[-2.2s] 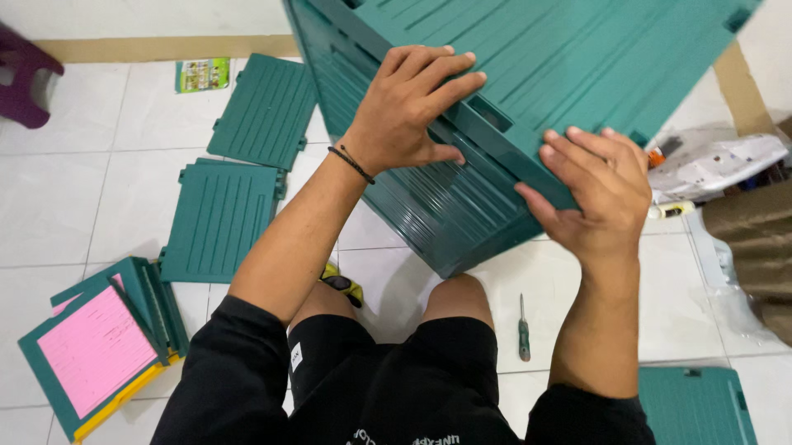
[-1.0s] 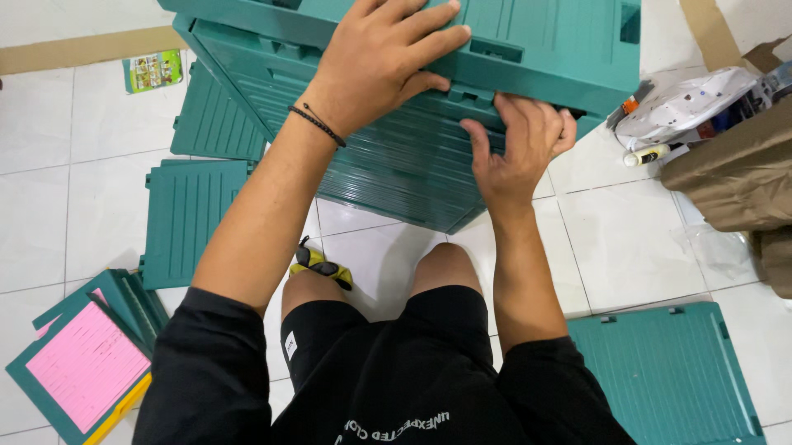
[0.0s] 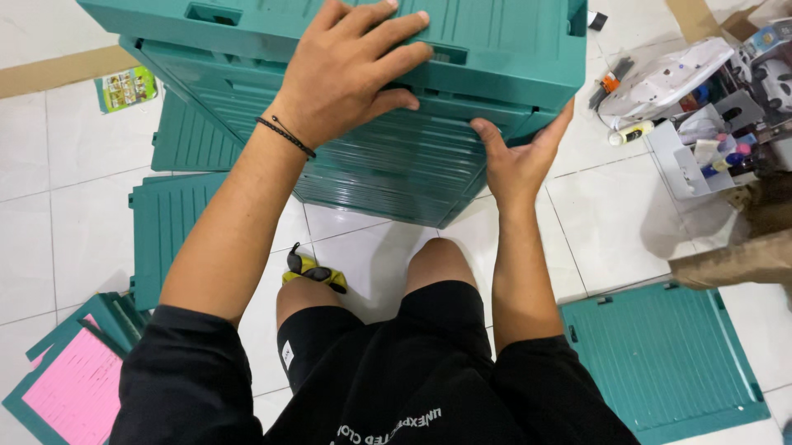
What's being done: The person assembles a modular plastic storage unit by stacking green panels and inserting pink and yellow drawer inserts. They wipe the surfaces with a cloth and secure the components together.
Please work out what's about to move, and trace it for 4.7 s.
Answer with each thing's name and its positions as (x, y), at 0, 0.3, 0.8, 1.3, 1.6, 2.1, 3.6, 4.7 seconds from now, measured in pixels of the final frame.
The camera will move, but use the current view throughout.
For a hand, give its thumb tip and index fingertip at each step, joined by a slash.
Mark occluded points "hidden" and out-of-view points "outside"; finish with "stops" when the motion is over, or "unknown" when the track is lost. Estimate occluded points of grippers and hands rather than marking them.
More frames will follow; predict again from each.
green plastic storage cabinet: (384, 111) (379, 114) (359, 97) (349, 71) (334, 63) (328, 56) (346, 51) outside
left hand: (406, 107)/(419, 50) (398, 113)/(409, 61) (389, 110)/(404, 20) (222, 75)/outside (251, 94)/(209, 21) (244, 112)/(197, 23) (252, 117)/(165, 51) (453, 74)/outside
right hand: (471, 121)/(560, 84) (484, 124)/(557, 86) (413, 114)/(421, 43) (402, 98)/(426, 45) (398, 86)/(436, 26) (264, 90)/(261, 23) (372, 90)/(409, 30) (549, 30)/(544, 2)

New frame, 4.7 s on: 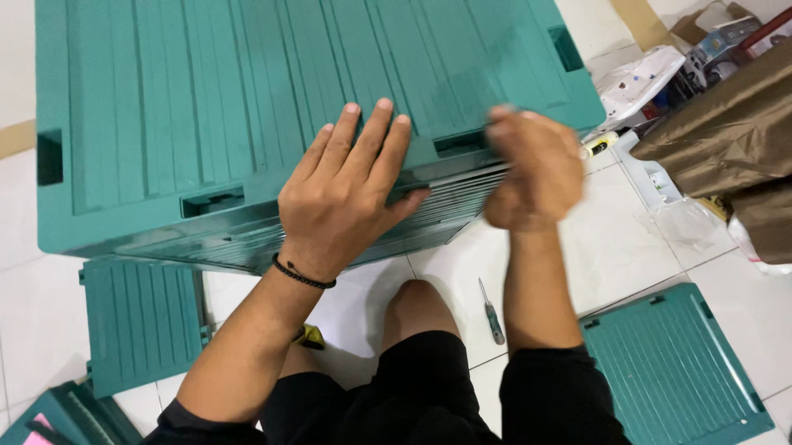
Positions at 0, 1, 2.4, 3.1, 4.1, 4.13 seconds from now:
green plastic storage cabinet: (316, 124) (356, 99) (286, 120) (302, 137) (322, 162) (331, 161)
left hand: (418, 185)/(400, 117) (468, 170)/(479, 93) (182, 223)/(99, 180) (233, 295)/(130, 183) (341, 259)/(290, 184) (338, 254)/(289, 179)
right hand: (519, 148)/(509, 115) (654, 111)/(585, 122) (246, 189)/(233, 165) (370, 165)/(368, 160) (384, 250)/(414, 231) (394, 246)/(426, 227)

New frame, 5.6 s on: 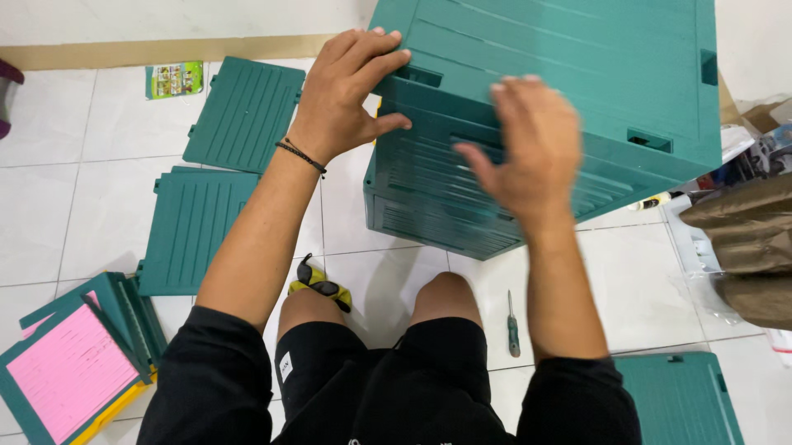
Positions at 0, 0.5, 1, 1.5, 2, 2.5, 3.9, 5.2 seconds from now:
green plastic storage cabinet: (520, 124) (538, 133) (535, 125) (522, 113) (504, 123) (469, 129) (430, 83) (405, 138)
left hand: (404, 128)/(409, 57) (408, 138)/(416, 75) (467, 216)/(471, 152) (429, 73)/(459, 44) (457, 88)/(477, 66) (477, 128)/(492, 93) (382, 81)/(395, 37) (390, 183)/(403, 164)
right hand: (459, 149)/(499, 90) (415, 130)/(457, 87) (537, 154)/(535, 144) (529, 183)/(538, 176) (563, 180)/(576, 186) (658, 119)/(665, 118) (374, 144)/(370, 83) (506, 132)/(485, 113)

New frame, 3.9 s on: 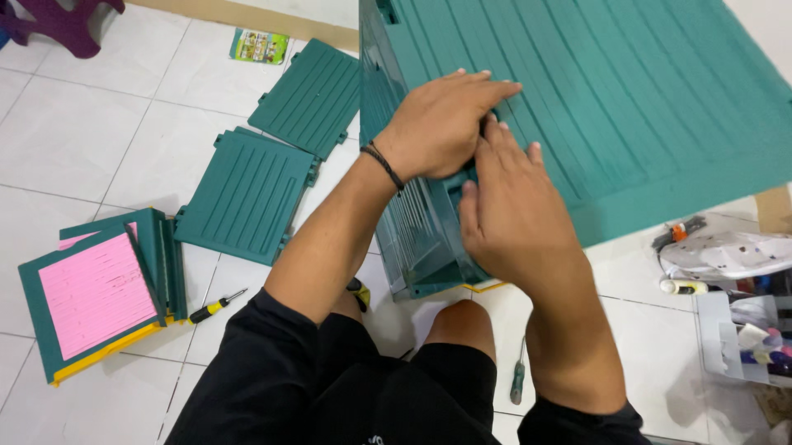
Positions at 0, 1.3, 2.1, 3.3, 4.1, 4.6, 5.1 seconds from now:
green plastic storage cabinet: (544, 136) (517, 144) (468, 144) (492, 162) stops
pink and green door panel with yellow handle: (94, 298) (94, 298) (94, 298) (82, 324) (308, 271) (396, 311) (463, 326)
left hand: (487, 117)/(517, 78) (466, 220)/(495, 211) (345, 239)/(336, 209) (117, 349)/(128, 353) (286, 364)/(281, 352) (314, 349)/(304, 322) (428, 339)/(433, 316)
right hand: (470, 184)/(486, 123) (610, 208)/(588, 179) (498, 185)/(509, 172) (465, 327)/(469, 315) (387, 338)/(397, 296) (487, 326)/(492, 299) (493, 330)/(518, 300)

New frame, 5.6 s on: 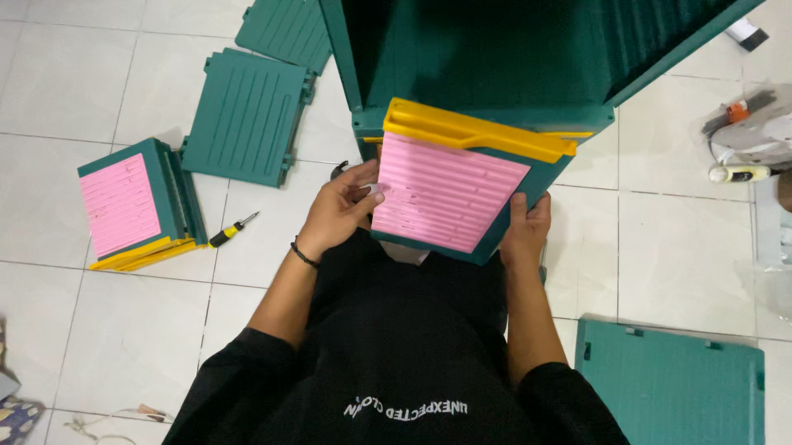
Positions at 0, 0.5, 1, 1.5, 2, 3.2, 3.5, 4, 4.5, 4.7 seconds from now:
green plastic storage cabinet: (495, 68) (495, 68) (495, 68) (496, 30) (476, 25) (445, 73) stops
pink and green door panel with yellow handle: (455, 188) (467, 189) (497, 195) (435, 146) (471, 140) (638, 163) (633, 151) (611, 156) (580, 149) (585, 148)
left hand: (382, 196)/(375, 156) (384, 200)/(386, 174) (404, 220)/(401, 181) (358, 175)/(350, 157) (382, 167)/(369, 148) (471, 155)/(459, 132) (469, 156)/(457, 132) (466, 146)/(452, 119) (455, 135)/(446, 106) (460, 143)/(448, 103)
right hand: (518, 192)/(523, 180) (531, 194)/(527, 180) (530, 190)/(529, 174) (616, 128)/(656, 113) (574, 157)/(602, 146) (566, 177)/(578, 161) (567, 176)/(578, 162) (560, 180)/(576, 160) (528, 193)/(545, 172) (532, 193)/(548, 172)

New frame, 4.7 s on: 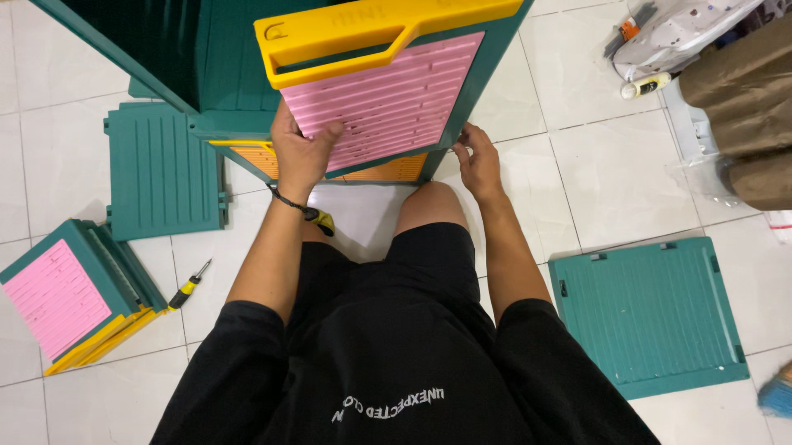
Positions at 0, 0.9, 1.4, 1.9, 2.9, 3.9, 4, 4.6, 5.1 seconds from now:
pink and green door panel with yellow handle: (389, 93) (406, 68) (407, 73) (401, 76) (395, 78) (399, 86) (394, 82) stops
left hand: (345, 124)/(320, 88) (364, 153)/(348, 126) (367, 147)/(355, 121) (367, 148)/(356, 124) (367, 149)/(359, 126) (368, 152)/(361, 131) (366, 152)/(361, 131) (364, 149)/(359, 130) (360, 137)/(338, 103)
right hand: (453, 145)/(459, 120) (457, 133)/(459, 123) (464, 134)/(476, 110) (461, 134)/(466, 116) outside outside (555, 3)/outside (526, 14)/outside (538, 1)/outside

